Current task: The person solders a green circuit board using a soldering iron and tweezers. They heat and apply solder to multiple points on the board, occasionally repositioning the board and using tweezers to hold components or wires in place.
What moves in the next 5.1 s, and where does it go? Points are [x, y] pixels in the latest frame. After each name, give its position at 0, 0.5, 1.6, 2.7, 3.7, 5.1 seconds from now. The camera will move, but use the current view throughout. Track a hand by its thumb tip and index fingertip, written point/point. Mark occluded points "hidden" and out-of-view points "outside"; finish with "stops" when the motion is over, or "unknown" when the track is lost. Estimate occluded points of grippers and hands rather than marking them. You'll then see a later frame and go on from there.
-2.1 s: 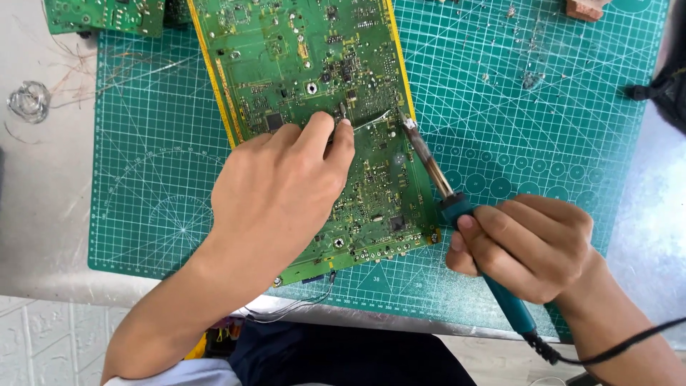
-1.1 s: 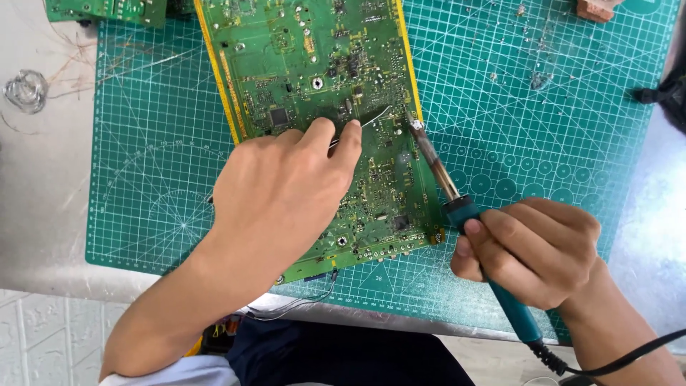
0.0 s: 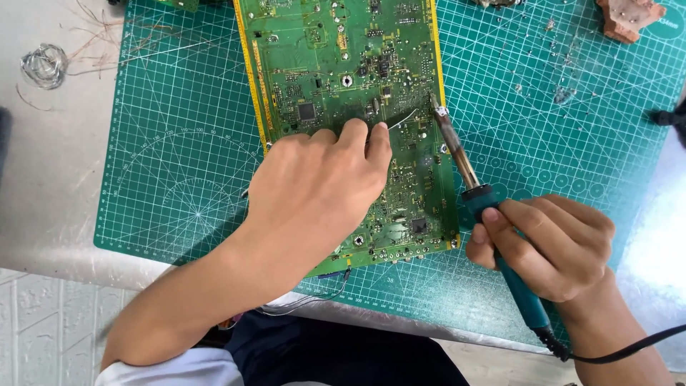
green circuit board with yellow edges: [349, 107] [349, 107] [349, 107] [377, 132] [432, 163] [407, 180]
teal-handled soldering iron: [481, 204] [479, 195] [479, 175] [599, 155] [613, 141] [530, 186]
metal tweezers: [368, 138] [367, 139] [370, 142] [250, 8] [274, 59] [246, 82]
left hand: [339, 153]/[372, 127] [335, 154]/[370, 128] [335, 157]/[373, 129] [281, 6]/[231, 67] [301, 64]/[243, 113] [279, 50]/[247, 97]
right hand: [480, 227]/[493, 225] [477, 219]/[485, 218] [474, 195]/[487, 194] [617, 169]/[618, 165] [659, 128]/[636, 150] [567, 175]/[560, 179]

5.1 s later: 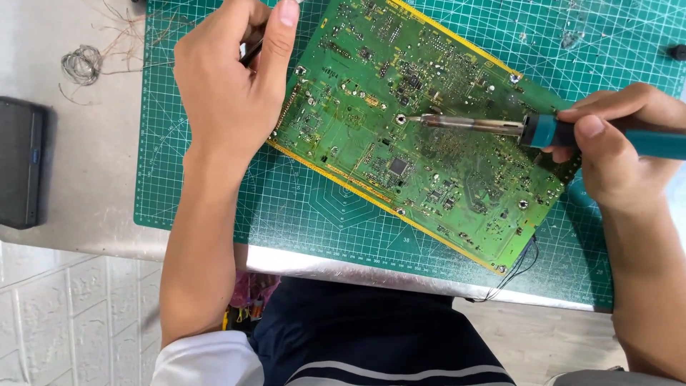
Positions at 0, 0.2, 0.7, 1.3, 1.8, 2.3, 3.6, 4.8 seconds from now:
teal-handled soldering iron: [547, 132] [546, 132] [546, 129] [546, 131] [545, 130] [546, 129] [565, 120] [555, 121]
right hand: [584, 114]/[577, 121] [582, 113]/[576, 123] [582, 113]/[582, 121] [579, 113]/[578, 124] [580, 111]/[577, 123] [580, 113]/[582, 123] [606, 104]/[601, 109] [593, 105]/[586, 112]

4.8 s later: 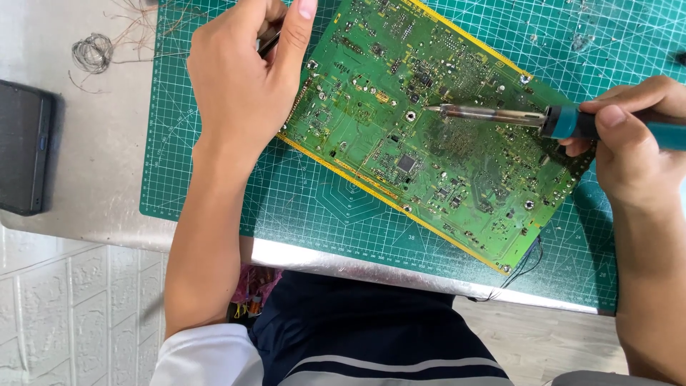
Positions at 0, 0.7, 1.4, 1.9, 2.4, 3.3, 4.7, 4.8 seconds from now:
teal-handled soldering iron: [564, 122] [567, 124] [568, 123] [567, 125] [555, 135] [543, 123] [555, 116] [555, 115]
metal tweezers: [272, 41] [272, 41] [273, 41] [272, 41] [272, 41] [235, 89] stops
left hand: [303, 2]/[280, 51] [307, 6]/[277, 53] [307, 4]/[280, 52] [307, 6]/[276, 53] [308, 5]/[279, 55] [37, 132]/outside outside outside
right hand: [603, 106]/[595, 114] [605, 110]/[597, 113] [608, 107]/[601, 112] [606, 108]/[597, 114] [590, 120]/[584, 122] [575, 123]/[565, 105] [584, 113]/[573, 100] [583, 116]/[573, 99]

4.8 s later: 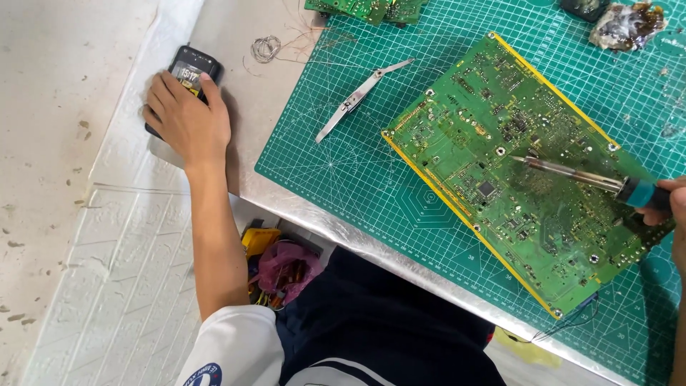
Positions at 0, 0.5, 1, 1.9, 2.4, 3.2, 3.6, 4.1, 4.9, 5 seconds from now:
teal-handled soldering iron: [639, 193] [641, 194] [645, 195] [650, 198] [653, 197] outside [685, 194] stops
metal tweezers: [356, 98] [356, 98] [356, 98] [360, 86] [434, 60] [461, 127] [461, 100] [472, 106] stops
left hand: [201, 77]/[163, 73] [204, 78]/[160, 72] [199, 74]/[159, 73] [371, 94]/[349, 95] [452, 56]/[461, 55] [511, 118]/[450, 123] [513, 91]/[499, 87] [521, 96]/[514, 95] stops
right hand: [670, 200]/[661, 183] [674, 197]/[665, 185] [680, 195]/[666, 185] outside/[672, 185] outside/[685, 192] outside outside stops

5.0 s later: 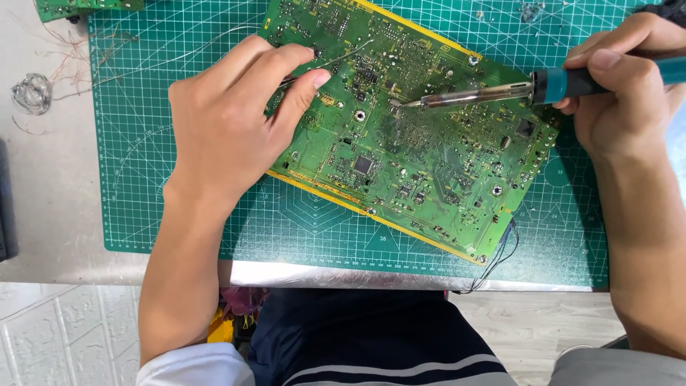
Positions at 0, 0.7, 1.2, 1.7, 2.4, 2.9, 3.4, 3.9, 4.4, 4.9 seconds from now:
teal-handled soldering iron: [553, 86] [553, 87] [553, 88] [550, 88] [547, 84] [546, 84] [546, 84] [551, 101] [550, 95] [546, 99]
metal tweezers: [307, 73] [308, 76] [314, 79] [334, 117] [330, 104] [333, 104] [328, 102] [290, 63] [296, 64] [295, 66]
left hand: [323, 65]/[309, 63] [325, 69]/[310, 63] [332, 74]/[316, 68] [349, 116]/[353, 119] [332, 101]/[334, 107] [331, 104]/[328, 106] [326, 99]/[324, 101] [284, 61]/[280, 71] [293, 65]/[284, 77] [294, 66]/[288, 77]
right hand: [600, 53]/[591, 65] [598, 54]/[590, 64] [597, 57]/[589, 69] [594, 55]/[578, 70] [588, 55]/[577, 69] [585, 56]/[572, 64] [582, 59]/[572, 60] [587, 74]/[575, 78] [587, 72]/[571, 72] [578, 74]/[565, 72]

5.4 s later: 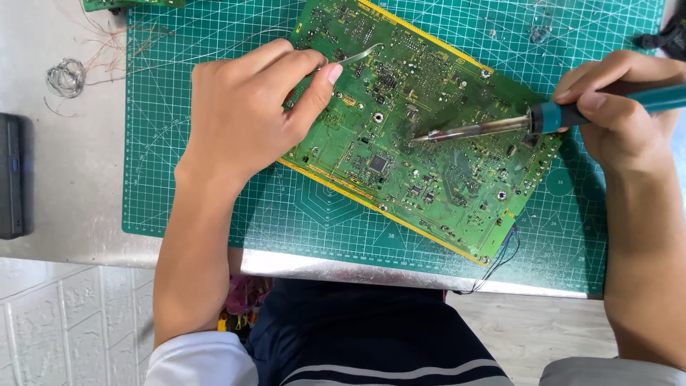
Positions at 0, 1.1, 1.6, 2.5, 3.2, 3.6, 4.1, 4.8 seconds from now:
teal-handled soldering iron: [550, 117] [553, 113] [531, 121] [537, 107] [533, 109] [534, 114] [542, 126] [563, 117]
metal tweezers: [320, 69] [322, 70] [323, 70] [324, 71] [322, 71] [297, 53] [282, 48] [225, 35]
left hand: [334, 66]/[324, 75] [336, 68]/[325, 74] [338, 68]/[327, 74] [337, 67]/[327, 76] [336, 65]/[325, 74] [316, 43]/[307, 55] [297, 36]/[289, 54] [247, 10]/[224, 44]
right hand: [581, 92]/[570, 98] [587, 85]/[572, 92] [561, 98]/[549, 99] [568, 83]/[558, 85] [564, 90]/[556, 88] [564, 91]/[552, 92] [576, 107]/[557, 105] [603, 94]/[584, 94]

